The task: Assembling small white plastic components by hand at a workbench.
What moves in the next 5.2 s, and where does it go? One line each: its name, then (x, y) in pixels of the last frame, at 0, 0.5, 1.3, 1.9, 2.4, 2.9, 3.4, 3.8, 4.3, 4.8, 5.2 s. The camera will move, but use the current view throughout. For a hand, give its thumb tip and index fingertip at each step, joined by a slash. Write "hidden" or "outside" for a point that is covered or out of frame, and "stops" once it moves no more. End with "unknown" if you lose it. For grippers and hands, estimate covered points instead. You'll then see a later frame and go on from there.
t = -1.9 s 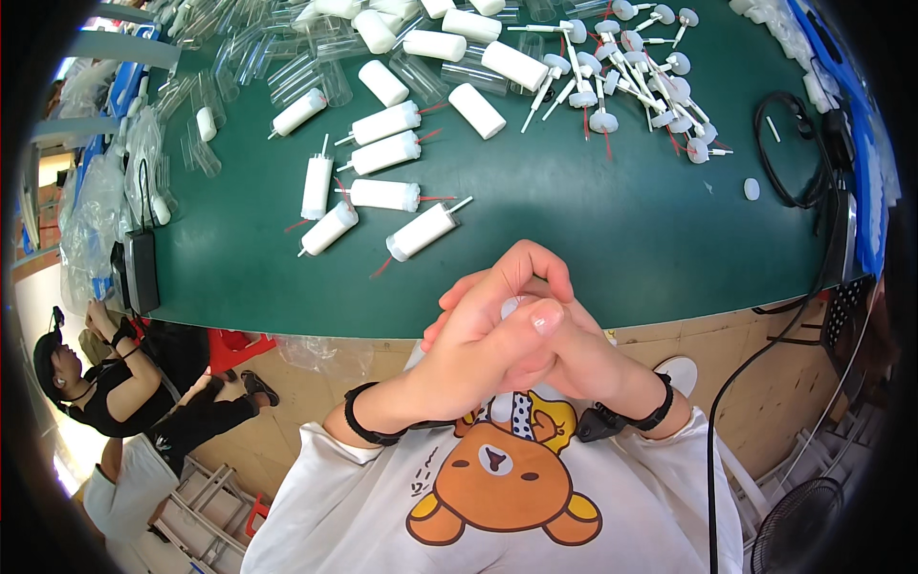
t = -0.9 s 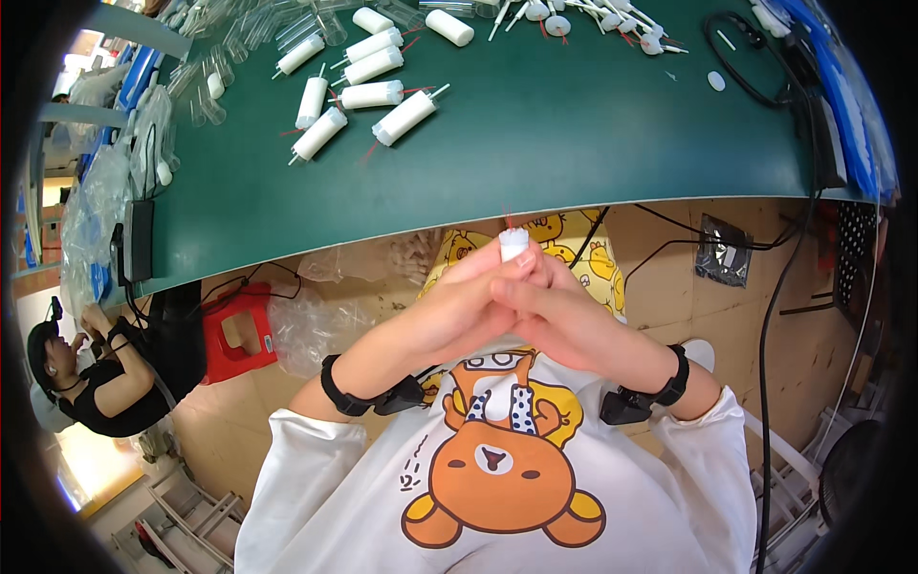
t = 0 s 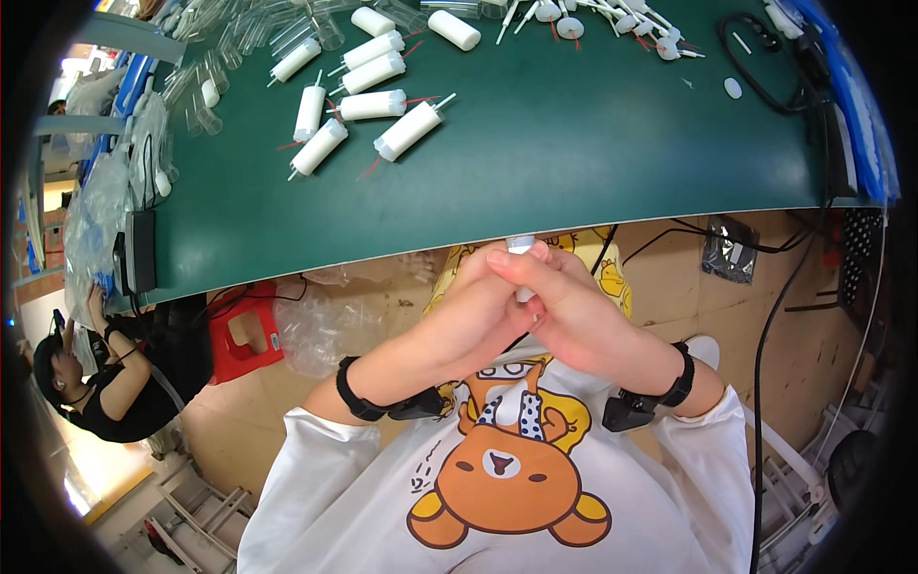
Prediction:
white capped cylinder with red wires: (521, 255) (516, 267) (514, 272) (501, 284) (501, 266) (500, 297) (387, 110) (408, 96) (401, 100) (376, 132) (372, 137)
bunch of white capped cylinders with red wires: (372, 103) (372, 103) (372, 103) (372, 103) (372, 103) (372, 103) (372, 103) (384, 93) (378, 97) (359, 125) (354, 132)
left hand: (527, 247)/(539, 260) (538, 277)/(559, 282) (543, 261)/(542, 288) (515, 264)/(531, 300) (522, 261)/(516, 297) (534, 304)/(519, 293) (420, 144)/(374, 90) (447, 122)/(402, 84) (438, 128)/(394, 87) (416, 153)/(365, 113) (403, 169)/(365, 118)
right hand: (503, 261)/(495, 265) (491, 317)/(488, 278) (498, 300)/(493, 271) (489, 339)/(495, 276) (468, 301)/(501, 294) (506, 382)/(465, 289) (558, 313)/(519, 273) (557, 298)/(524, 266) (560, 294)/(528, 267) unknown

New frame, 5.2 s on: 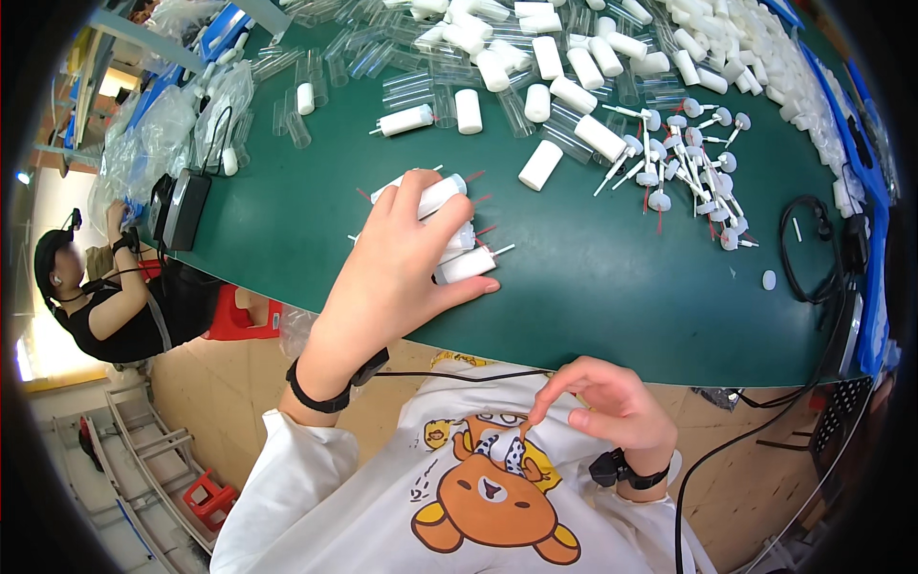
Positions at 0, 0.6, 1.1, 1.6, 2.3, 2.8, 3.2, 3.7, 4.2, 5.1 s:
bunch of white capped cylinders with red wires: (446, 230) (432, 241) (431, 249) (299, 200) (358, 204) (369, 206) (368, 208) (299, 221) (313, 229) (302, 364)
left hand: (475, 274)/(460, 221) (442, 285)/(435, 245) (447, 278)/(437, 251) (349, 213)/(289, 200) (378, 223)/(350, 202) (379, 223)/(351, 197) (378, 226)/(348, 197) (321, 226)/(283, 214) (323, 239)/(299, 220) (308, 366)/(303, 353)
right hand: (565, 419)/(549, 400) (570, 421)/(551, 402) (566, 418)/(548, 396) (566, 418)/(550, 393) (568, 419)/(550, 397) (575, 410)/(555, 390) (575, 404)/(556, 386) (578, 400)/(559, 379) (568, 407)/(550, 390) (421, 373)/(424, 349)

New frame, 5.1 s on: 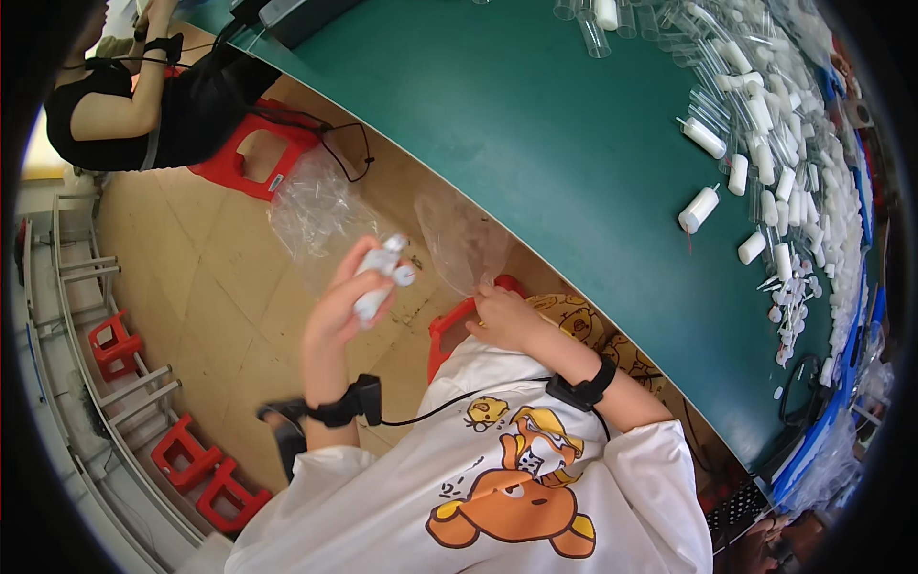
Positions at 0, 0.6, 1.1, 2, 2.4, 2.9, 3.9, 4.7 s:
white capped cylinder with red wires: (699, 210) (699, 210) (699, 210) (699, 210) (694, 210) (702, 182) hidden hidden
white capped cylinder with red wires: (704, 138) (704, 138) (704, 138) (704, 138) (704, 138) (689, 149) hidden hidden
clear plastic bag of parts: (462, 247) (455, 261) (456, 273) hidden hidden hidden (463, 274) (451, 259)
left hand: (385, 281)/(379, 258) (474, 231)/(470, 235) (465, 267)/(448, 248) (548, 395)/(547, 400) (682, 224)/(680, 195) (692, 189)/(691, 166) (460, 245)/(455, 220) (412, 211)/(418, 211)
right hand: (472, 327)/(479, 302) (476, 349)/(479, 329) (475, 346)/(480, 335) unknown

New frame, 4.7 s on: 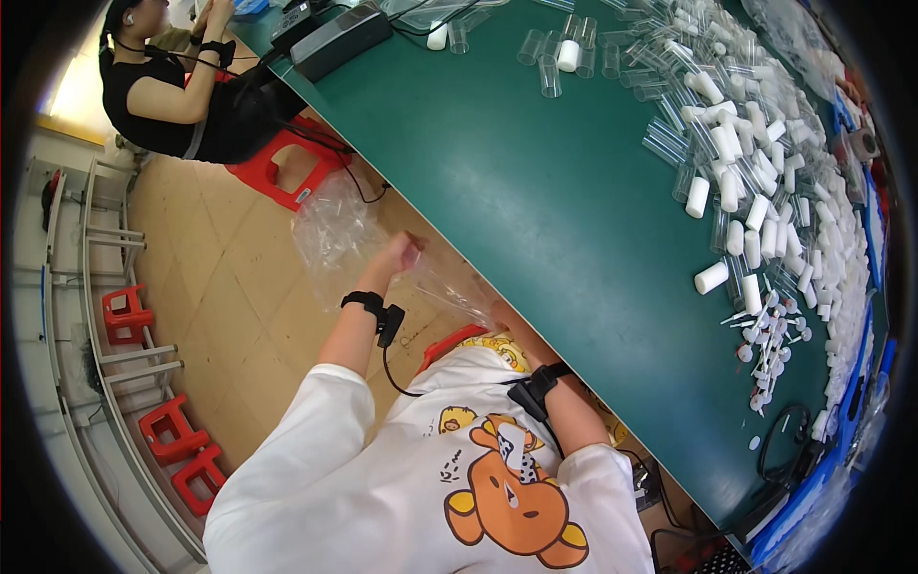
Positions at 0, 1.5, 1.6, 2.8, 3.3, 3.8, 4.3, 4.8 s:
clear plastic bag of parts: (448, 284) (442, 287) (442, 287) (440, 307) (433, 299) hidden hidden hidden
left hand: (417, 235)/(423, 236) (421, 342)/(436, 331) (409, 342)/(426, 334) (458, 273)/(452, 272) (503, 302)/(495, 308) (498, 327)/(489, 333) (531, 330)/(528, 318) (569, 535)/(572, 513)

